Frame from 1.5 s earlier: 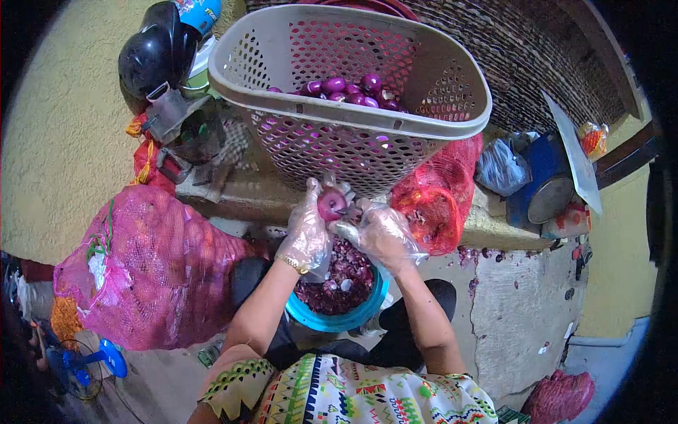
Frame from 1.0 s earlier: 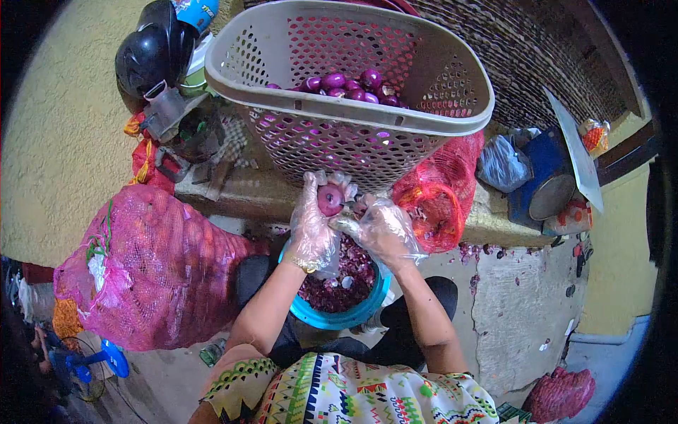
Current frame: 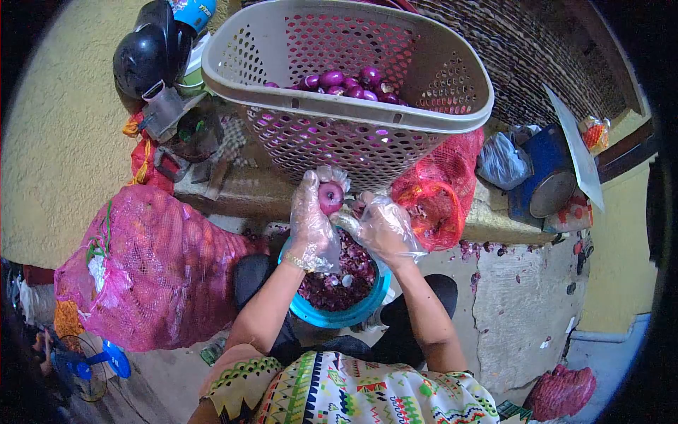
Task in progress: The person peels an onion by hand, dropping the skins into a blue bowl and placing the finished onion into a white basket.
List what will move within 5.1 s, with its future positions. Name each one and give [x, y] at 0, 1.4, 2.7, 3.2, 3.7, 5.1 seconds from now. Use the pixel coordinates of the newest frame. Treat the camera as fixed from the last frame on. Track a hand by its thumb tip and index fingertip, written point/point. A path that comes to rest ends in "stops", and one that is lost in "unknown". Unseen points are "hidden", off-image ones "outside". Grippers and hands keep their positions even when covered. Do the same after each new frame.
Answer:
right hand: [335, 220]/[361, 209] [336, 218]/[353, 213] [335, 216]/[357, 211] [331, 220]/[349, 217] [333, 216]/[353, 209] [332, 216]/[354, 208]

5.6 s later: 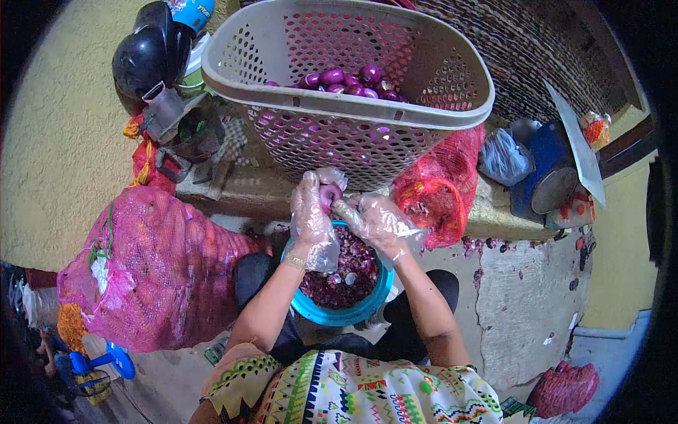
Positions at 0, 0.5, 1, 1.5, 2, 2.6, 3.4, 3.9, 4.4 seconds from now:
left hand: [308, 175]/[332, 177] [303, 172]/[327, 176] [309, 175]/[336, 180] [307, 170]/[328, 181] [309, 171]/[333, 186] [312, 176]/[332, 192] stops
right hand: [334, 209]/[346, 212] [331, 218]/[360, 209] [334, 212]/[350, 207] [333, 223]/[355, 209] [334, 230]/[353, 203] [335, 223]/[349, 214] [331, 234]/[344, 204] [334, 232]/[350, 211] [330, 232]/[347, 211]

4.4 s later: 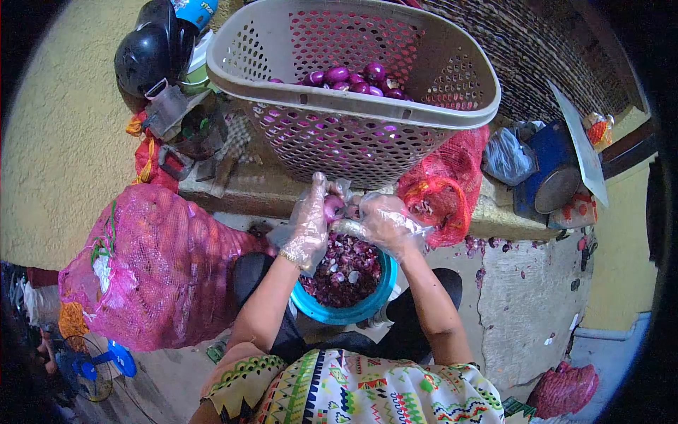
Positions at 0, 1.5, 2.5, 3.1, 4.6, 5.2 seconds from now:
red onion: [333, 208] [329, 210] [327, 211] [323, 208] [318, 205] [327, 207]
left hand: [316, 175]/[336, 191] [313, 174]/[334, 191] [313, 175]/[331, 191] [306, 175]/[321, 186] [302, 181]/[316, 187] [305, 177]/[328, 189]
right hand: [336, 231]/[352, 210] [331, 235]/[353, 223] [333, 225]/[347, 223] [333, 236]/[343, 208] [329, 237]/[350, 217] [334, 231]/[356, 208]

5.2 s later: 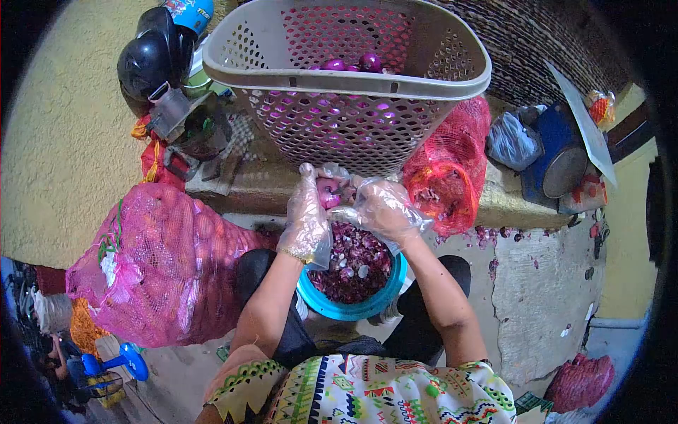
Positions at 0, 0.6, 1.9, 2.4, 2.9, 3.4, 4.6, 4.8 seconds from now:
left hand: [303, 163]/[328, 175] [302, 161]/[329, 174] [294, 166]/[314, 177] [299, 165]/[323, 173] stops
right hand: [335, 216]/[356, 192] [334, 210]/[349, 201] [330, 212]/[345, 206] [328, 214]/[342, 198] stops

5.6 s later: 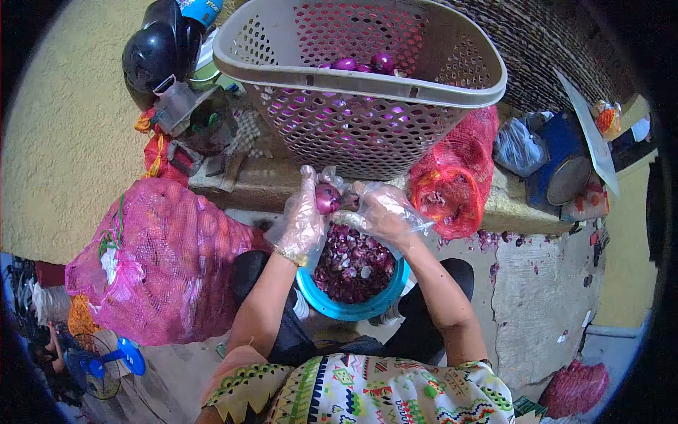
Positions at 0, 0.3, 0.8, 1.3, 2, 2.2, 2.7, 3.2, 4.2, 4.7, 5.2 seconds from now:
red onion: [327, 198] [328, 198] [329, 198] [312, 192] [327, 192] stops
left hand: [306, 167]/[328, 177] [306, 166]/[326, 175] [306, 168]/[325, 174] [288, 166]/[309, 168] [311, 167]/[326, 165] [315, 168]/[332, 169] [305, 169]/[322, 168] [298, 166]/[329, 169] [299, 163]/[328, 172] stops
right hand: [335, 220]/[354, 199] [335, 218]/[352, 199] [336, 215]/[347, 206] [333, 247]/[350, 231] [337, 216]/[348, 196] [337, 219]/[350, 195] [333, 215]/[350, 192] [334, 214]/[354, 194] [338, 212]/[350, 205] [337, 209]/[358, 194] [340, 206]/[351, 200]

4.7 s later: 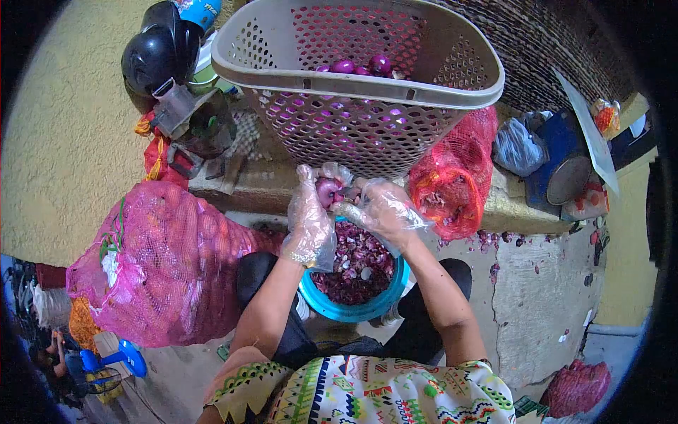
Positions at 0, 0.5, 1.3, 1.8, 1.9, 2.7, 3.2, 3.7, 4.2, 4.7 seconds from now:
right hand: [336, 211]/[356, 196] [338, 208]/[350, 202] [341, 217]/[349, 192] [337, 216]/[353, 200] [337, 221]/[351, 203] [337, 219]/[352, 195] [339, 221]/[352, 192] [336, 221]/[350, 206] [334, 222]/[346, 198] [332, 222]/[351, 213]

